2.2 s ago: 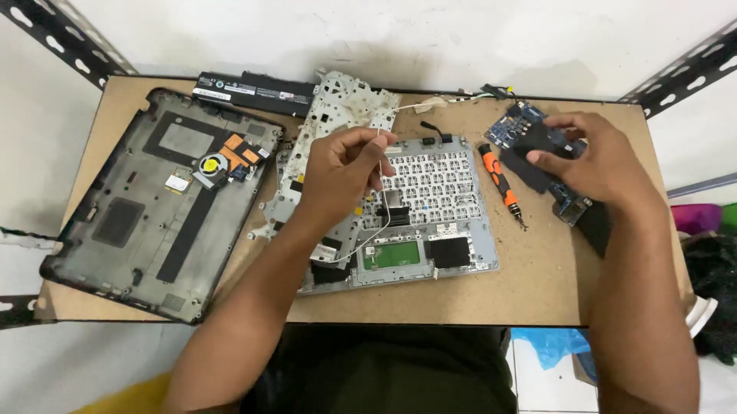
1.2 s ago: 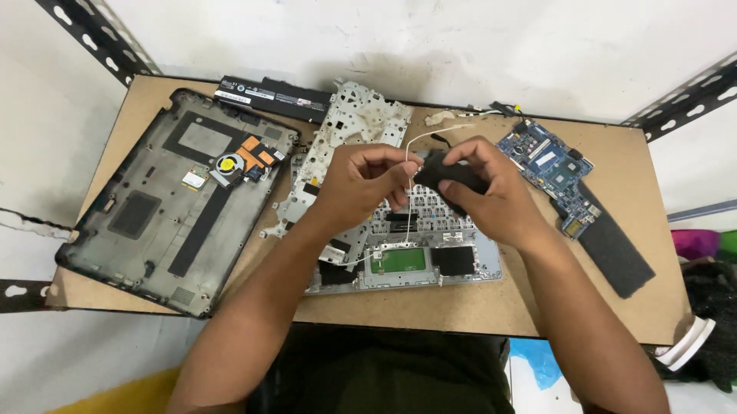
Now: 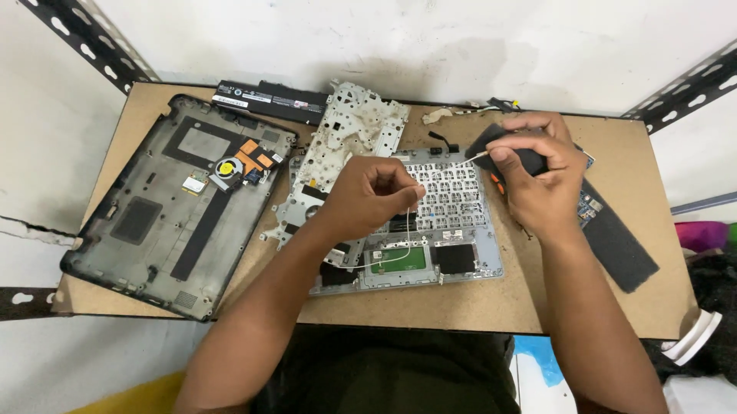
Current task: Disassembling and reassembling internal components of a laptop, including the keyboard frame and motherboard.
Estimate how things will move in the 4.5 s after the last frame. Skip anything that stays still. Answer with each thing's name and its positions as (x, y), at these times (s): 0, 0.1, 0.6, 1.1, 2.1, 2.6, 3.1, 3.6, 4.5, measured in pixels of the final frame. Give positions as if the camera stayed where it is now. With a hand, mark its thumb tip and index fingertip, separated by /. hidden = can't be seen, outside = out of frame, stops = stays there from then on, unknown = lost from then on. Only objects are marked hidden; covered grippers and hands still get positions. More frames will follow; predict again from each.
dark gray foam pad: (509, 155) (511, 153) (518, 153) (563, 175) (559, 172) (542, 146) (437, 187) (420, 205) (393, 235)
thin white antenna wire: (410, 205) (410, 204) (410, 207) (406, 212) (408, 210) (412, 199) (410, 197) (407, 196) (395, 193)
left hand: (418, 193)/(421, 195) (421, 194)/(424, 196) (425, 196)/(414, 210) (423, 191)/(411, 203) (423, 184)/(407, 199) (417, 185)/(418, 184) (417, 176)/(413, 169) (416, 174)/(411, 168) (410, 165)/(404, 164)
right hand: (492, 144)/(494, 144) (495, 142)/(497, 143) (504, 146)/(505, 147) (546, 168)/(547, 172) (551, 169)/(540, 156) (538, 156)/(554, 123) (421, 193)/(428, 175) (451, 176)/(415, 170) (386, 222)/(378, 214)

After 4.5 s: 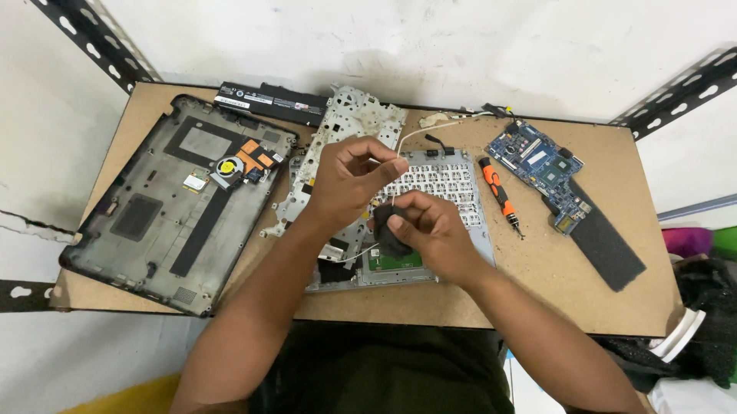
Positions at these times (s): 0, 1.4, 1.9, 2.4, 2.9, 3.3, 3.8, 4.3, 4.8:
dark gray foam pad: (391, 231) (365, 264) (353, 267) (352, 272) (361, 268) (366, 266) (400, 216) (412, 214) (428, 207)
thin white antenna wire: (394, 190) (306, 217) (284, 218) (268, 220) (292, 208) (352, 237) (380, 237) (413, 177) (407, 221)
left hand: (408, 163)/(403, 162) (355, 244)/(358, 221) (339, 240)/(333, 248) (330, 242)/(323, 249) (334, 270)/(342, 235) (348, 268)/(352, 239) (348, 267)/(359, 262) (383, 267)/(381, 246) (398, 251)/(405, 251)
right hand: (385, 218)/(377, 211) (354, 254)/(349, 245) (340, 268)/(337, 248) (341, 270)/(337, 252) (347, 257)/(340, 247) (352, 257)/(347, 247) (387, 198)/(379, 194) (403, 189)/(394, 185) (421, 184)/(416, 178)

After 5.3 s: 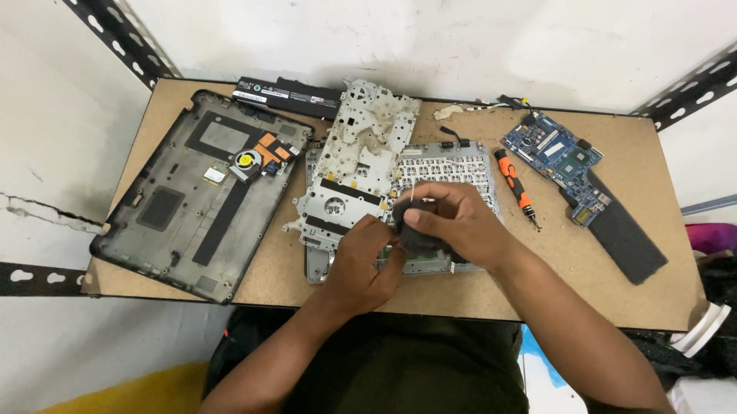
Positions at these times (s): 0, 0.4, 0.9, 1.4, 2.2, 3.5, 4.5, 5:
dark gray foam pad: (416, 224) (448, 189) (440, 200) (438, 202) (433, 231) (445, 196) (469, 183) (449, 203)
thin white antenna wire: (412, 198) (423, 211) (415, 206) (416, 207) (423, 271) (448, 233) (444, 209) (431, 233)
left hand: (404, 241)/(407, 246) (406, 247)/(408, 255) (408, 253)/(407, 263) (408, 257)/(414, 248) (433, 190)/(433, 185) (448, 242)/(439, 233) (440, 219)/(449, 223) (432, 215)/(443, 216)
right hand: (405, 214)/(397, 207) (444, 166)/(445, 167) (436, 176)/(429, 170) (434, 180)/(428, 171) (414, 212)/(409, 207) (446, 175)/(449, 175) (469, 161)/(465, 157) (440, 185)/(433, 176)

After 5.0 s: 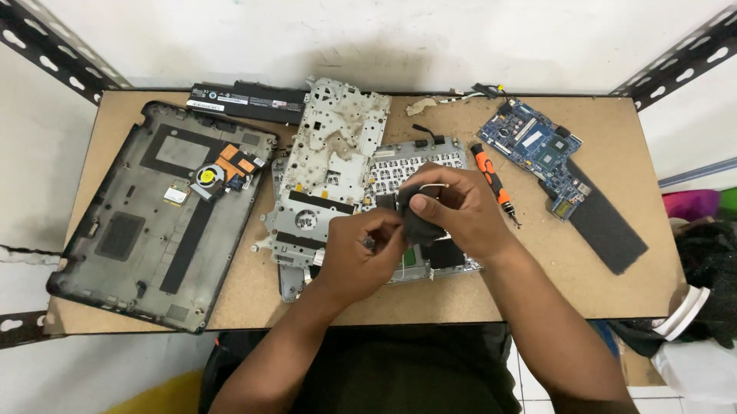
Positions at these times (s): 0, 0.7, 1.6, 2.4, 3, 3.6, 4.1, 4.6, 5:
dark gray foam pad: (420, 216) (427, 204) (427, 206) (426, 207) (432, 199) (425, 204) (406, 224) (411, 222) (405, 246)
thin white antenna wire: (404, 248) (407, 220) (408, 224) (407, 225) (407, 224) (406, 227) (401, 257) (405, 257) (405, 287)
left hand: (404, 228)/(415, 229) (405, 227)/(414, 227) (404, 230)/(411, 230) (406, 232)/(411, 231) (403, 229)/(411, 228) (403, 231)/(410, 231) (402, 231)/(409, 230) (378, 216)/(391, 225) (394, 231)/(397, 208)
right hand: (409, 199)/(402, 187) (424, 181)/(417, 174) (422, 185)/(423, 181) (420, 185)/(418, 177) (429, 179)/(427, 174) (421, 184)/(418, 173) (403, 213)/(397, 198) (403, 205)/(396, 195) (377, 241)/(374, 229)

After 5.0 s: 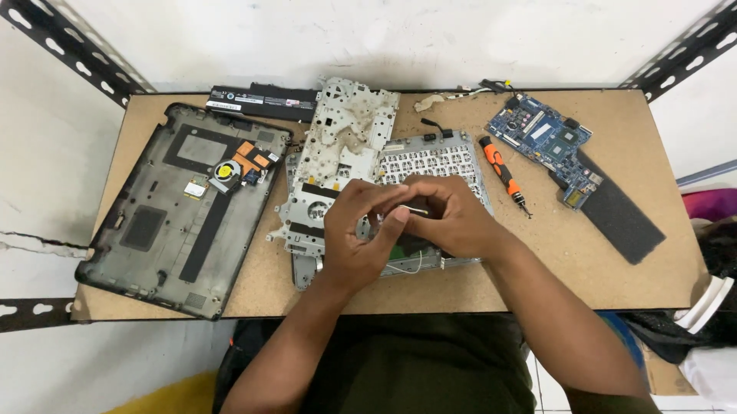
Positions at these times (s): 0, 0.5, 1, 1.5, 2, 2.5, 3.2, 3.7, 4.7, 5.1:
dark gray foam pad: (415, 228) (411, 238) (407, 237) (408, 224) (404, 234) (401, 230) (405, 223) (405, 222) (417, 199) (417, 201)
thin white antenna wire: (415, 267) (382, 220) (381, 219) (419, 259) (418, 264) (416, 266) (416, 266) (418, 266) (424, 240) (420, 242)
left hand: (404, 210)/(406, 189) (374, 193)/(381, 188) (360, 191)/(368, 184) (381, 197)/(386, 189) (379, 197)/(383, 198) (375, 193)/(377, 195) (374, 192)/(379, 192) (386, 197)/(387, 198) (419, 232)/(399, 207) (427, 230)/(424, 227)
right hand: (387, 223)/(384, 212) (386, 234)/(382, 227) (384, 234)/(378, 226) (382, 220)/(379, 204) (379, 230)/(382, 211) (379, 225)/(383, 207) (383, 220)/(387, 202) (384, 217)/(387, 201) (410, 185)/(411, 173) (414, 180)/(413, 174)

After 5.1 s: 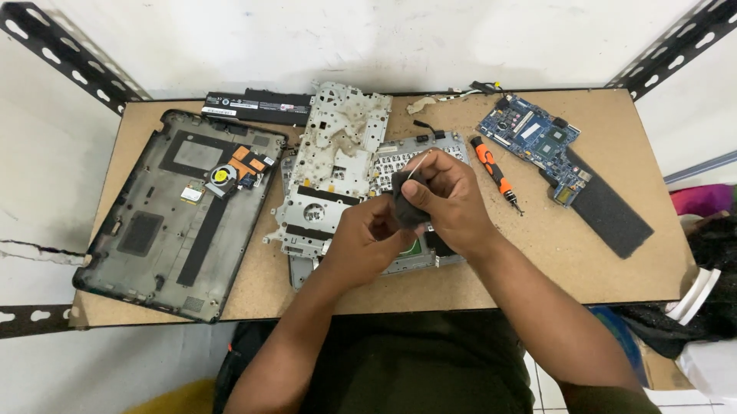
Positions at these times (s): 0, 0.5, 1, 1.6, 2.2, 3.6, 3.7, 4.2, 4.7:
dark gray foam pad: (410, 200) (421, 195) (426, 188) (403, 230) (389, 250) (364, 255) (369, 254) (470, 208) (591, 159)
thin white antenna wire: (415, 239) (419, 232) (418, 227) (405, 262) (314, 205) (238, 210) (240, 208) (265, 196) (323, 194)
left hand: (421, 227)/(418, 225) (418, 236)/(422, 245) (419, 233)/(425, 243) (386, 211)/(378, 193) (298, 182)/(309, 178) (173, 174)/(182, 170) (172, 174)/(183, 168) (244, 170)/(252, 167) (297, 177)/(297, 180)
right hand: (407, 179)/(406, 173) (419, 173)/(419, 167) (426, 166)/(425, 157) (379, 218)/(380, 203) (368, 259)/(366, 242) (345, 264)/(339, 247) (349, 262)/(342, 241) (456, 220)/(453, 191) (583, 163)/(586, 136)

